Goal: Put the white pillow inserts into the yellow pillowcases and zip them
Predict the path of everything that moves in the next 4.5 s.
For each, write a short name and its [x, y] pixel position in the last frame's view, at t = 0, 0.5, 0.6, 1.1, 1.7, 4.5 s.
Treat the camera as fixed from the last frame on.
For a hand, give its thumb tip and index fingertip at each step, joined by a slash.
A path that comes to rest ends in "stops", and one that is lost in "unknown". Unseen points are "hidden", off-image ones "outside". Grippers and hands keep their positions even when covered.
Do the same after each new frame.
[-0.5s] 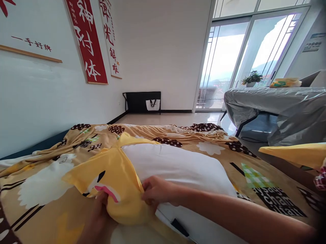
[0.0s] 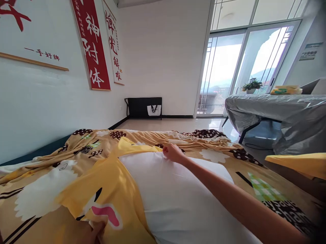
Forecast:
yellow rabbit-print pillowcase: [111, 190] [107, 187] [107, 187] [106, 158] [122, 151] [174, 147]
white pillow insert: [181, 200] [178, 194] [179, 191] [202, 192] [196, 190] [168, 184]
right hand: [163, 156]/[163, 154] [178, 153]/[183, 156] [179, 144]/[184, 148] [195, 162]/[201, 162] [188, 160]/[186, 163] [218, 162]/[216, 154]

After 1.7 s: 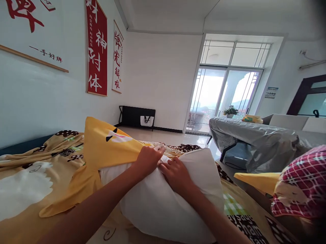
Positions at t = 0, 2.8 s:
yellow rabbit-print pillowcase: [104, 152] [155, 156]
white pillow insert: [166, 197] [142, 189]
left hand: [154, 154]/[159, 153] [128, 177]/[137, 187]
right hand: [163, 168]/[161, 171] [188, 172]/[187, 165]

